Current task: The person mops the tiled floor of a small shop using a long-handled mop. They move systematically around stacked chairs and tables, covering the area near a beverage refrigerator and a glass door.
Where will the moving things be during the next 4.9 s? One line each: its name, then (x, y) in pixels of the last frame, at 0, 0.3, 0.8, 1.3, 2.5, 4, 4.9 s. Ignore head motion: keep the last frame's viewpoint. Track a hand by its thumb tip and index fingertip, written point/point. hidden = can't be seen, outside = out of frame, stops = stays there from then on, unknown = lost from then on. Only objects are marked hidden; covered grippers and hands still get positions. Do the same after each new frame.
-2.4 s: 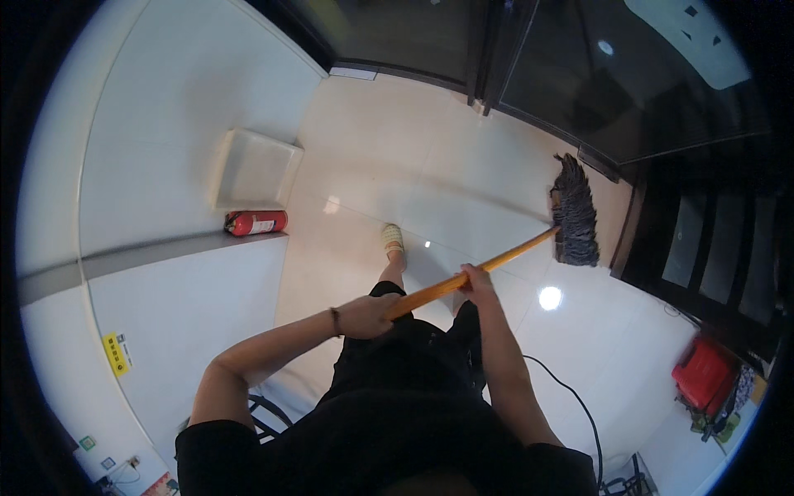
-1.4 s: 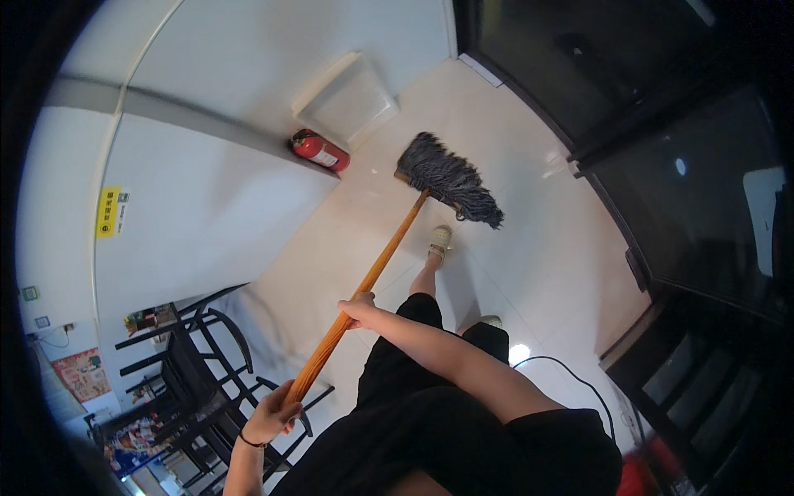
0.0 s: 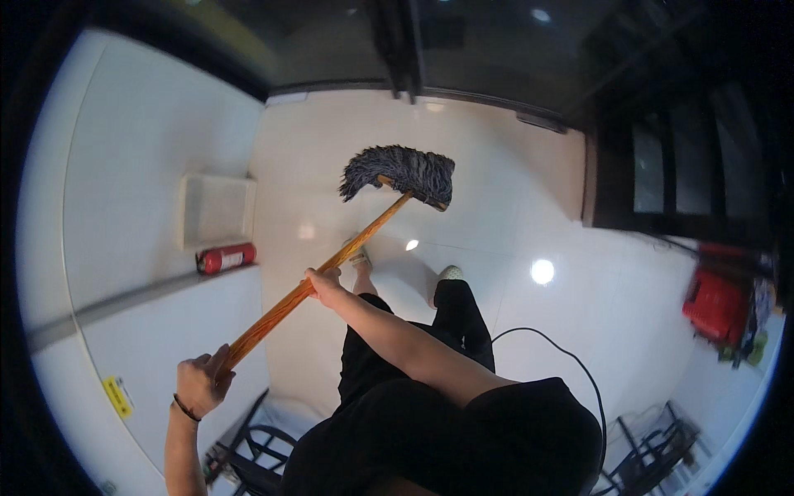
gray string mop with wooden handle: (360, 241) (351, 254) (306, 262) (298, 254) (331, 311) (501, 298) (584, 308)
left hand: (230, 377)/(225, 349) (229, 369)/(227, 345) (214, 317)/(214, 303) (219, 297)/(221, 285) (195, 313)/(202, 307) (415, 306)/(419, 292) (655, 253)/(658, 254)
right hand: (307, 272)/(321, 269) (304, 274)/(313, 271) (291, 248)/(295, 248) (292, 240)/(300, 238) (280, 282)/(287, 282) (460, 260)/(456, 259) (600, 253)/(588, 251)

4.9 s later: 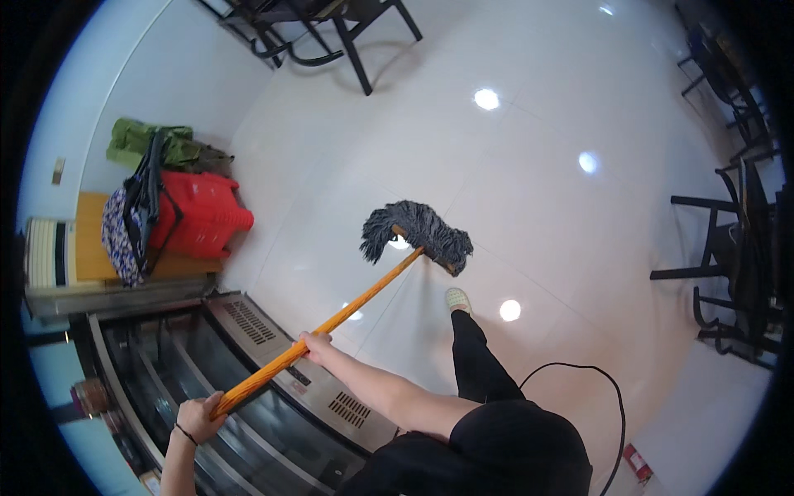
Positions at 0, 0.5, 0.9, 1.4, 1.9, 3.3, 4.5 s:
gray string mop with wooden handle: (366, 298) (499, 195) (549, 229) (531, 374) (542, 412) (589, 369) (634, 236)
left hand: (225, 418)/(221, 396) (425, 287)/(422, 269) (484, 345)/(480, 326) (425, 494)/(423, 478) outside (540, 485)/(534, 473) (650, 328)/(648, 324)
right hand: (301, 335)/(316, 333) (476, 210)/(474, 213) (531, 245)/(539, 249) (479, 386)/(490, 383) (498, 422)/(497, 419) (549, 384)/(552, 380) (587, 271)/(591, 256)

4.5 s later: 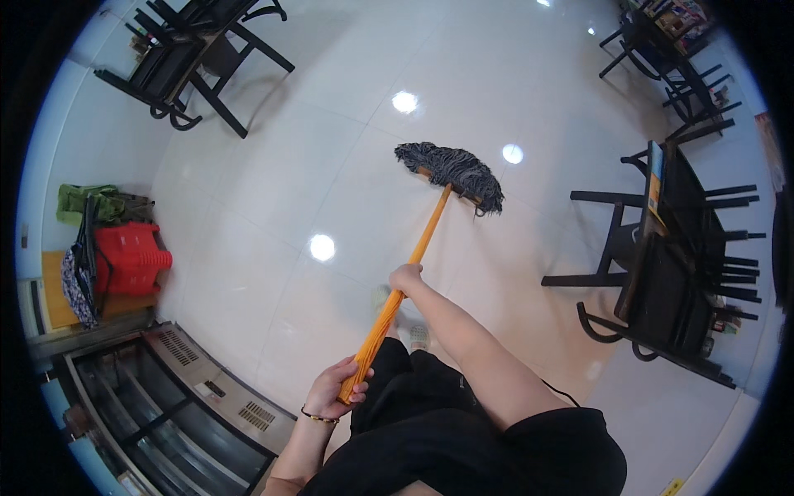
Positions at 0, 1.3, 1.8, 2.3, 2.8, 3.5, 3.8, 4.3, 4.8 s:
gray string mop with wooden handle: (421, 248) (505, 35) (438, 67) (345, 152) (357, 144) (457, 11) (501, 12) (513, 57) (544, 73)
left hand: (355, 365)/(365, 358) (507, 42)/(507, 48) (421, 119)/(406, 116) (278, 260)/(272, 249) (274, 277)/(263, 271) outside (486, 20)/(481, 20) (472, 85)/(465, 84) (536, 73)/(530, 79)
right hand: (397, 285)/(407, 268) (496, 62)/(498, 67) (429, 112)/(431, 115) (328, 222)/(336, 220) (315, 214)/(330, 211) (424, 34)/(433, 43) (486, 34)/(491, 37) (484, 80)/(494, 84) (511, 97)/(514, 107)

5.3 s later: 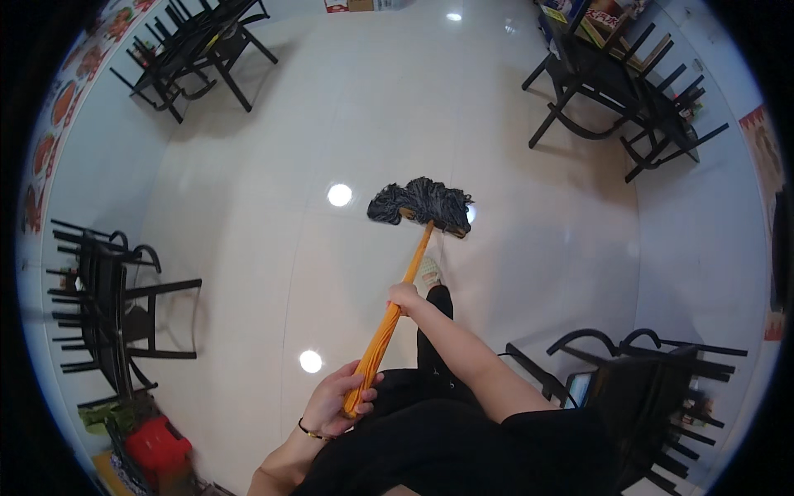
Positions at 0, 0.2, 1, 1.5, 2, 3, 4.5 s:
gray string mop with wooden handle: (412, 270) (421, 199) (437, 148) (475, 225) (503, 186) (462, 42) (368, 163)
left hand: (360, 373)/(372, 361) (384, 283)/(394, 278) (414, 265)/(412, 251) (443, 356)/(428, 326) (535, 269)/(514, 255) (486, 68)/(471, 68) (318, 242)/(301, 230)
right hand: (393, 287)/(390, 288) (398, 238)/(395, 242) (413, 197)/(430, 188) (427, 284)/(442, 283) (480, 234)/(483, 235) (454, 75)/(461, 76) (343, 233)/(358, 231)

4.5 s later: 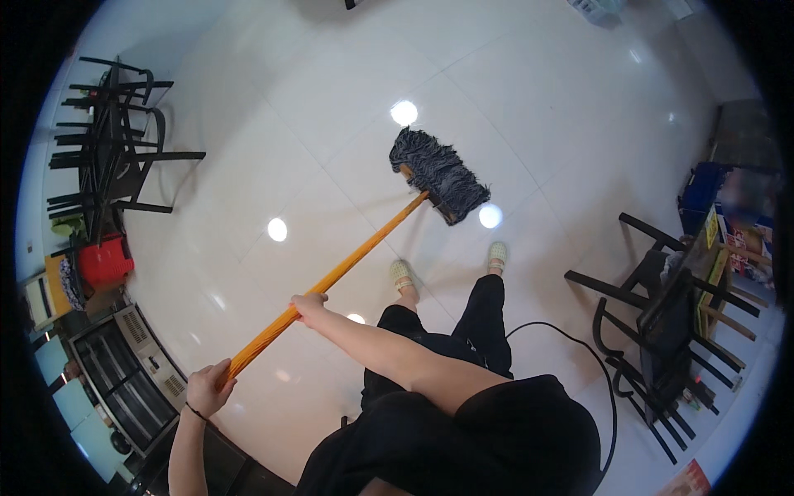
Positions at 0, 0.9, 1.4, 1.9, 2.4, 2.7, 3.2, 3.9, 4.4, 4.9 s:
gray string mop with wooden handle: (356, 257) (565, 147) (445, 246) (342, 320) (348, 317) (342, 293) (349, 187) (412, 33) (466, 63) (389, 117)
left hand: (234, 384)/(228, 363) (535, 221)/(530, 207) (368, 392)/(358, 376) (311, 480)/(294, 468) (313, 479)/(296, 468) (292, 452)/(280, 442) (278, 324)/(264, 306) (316, 57)/(311, 51) (359, 105)/(361, 96) (212, 170)/(219, 159)
right hand: (293, 301)/(312, 296) (540, 156)/(541, 160) (413, 276)/(418, 276) (327, 380)/(335, 377) (327, 397)/(338, 390) (313, 370)/(325, 362) (325, 230)/(329, 230) (385, 61)/(384, 62) (436, 98)/(446, 108) (324, 148)/(337, 157)

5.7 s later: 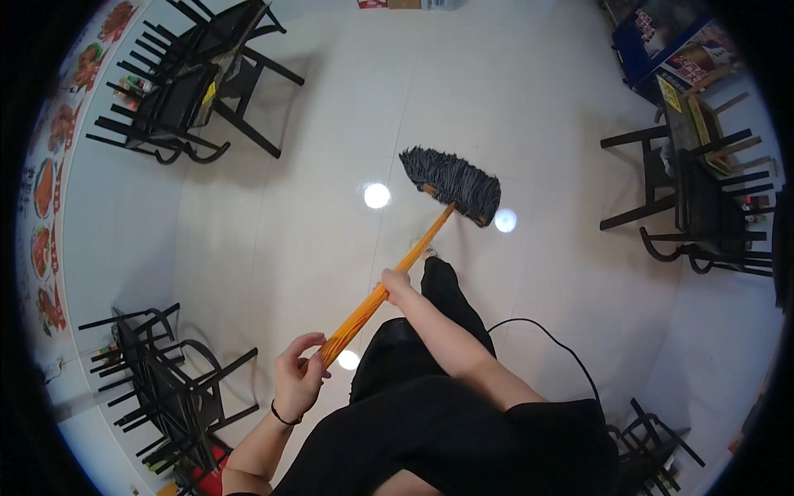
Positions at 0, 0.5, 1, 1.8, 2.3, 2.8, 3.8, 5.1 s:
gray string mop with wooden handle: (413, 255) (447, 167) (515, 39) (407, 34) (362, 73) (362, 50) outside outside
left hand: (320, 356)/(324, 340) (390, 253)/(383, 239) (478, 60)/(470, 57) (358, 64)/(363, 51) (295, 113)/(298, 109) (282, 76)/(282, 78) outside outside
right hand: (385, 273)/(388, 274) (423, 198)/(425, 202) (468, 70)/(468, 74) (393, 83)/(396, 84) (347, 127)/(349, 128) (335, 96)/(338, 99) outside outside

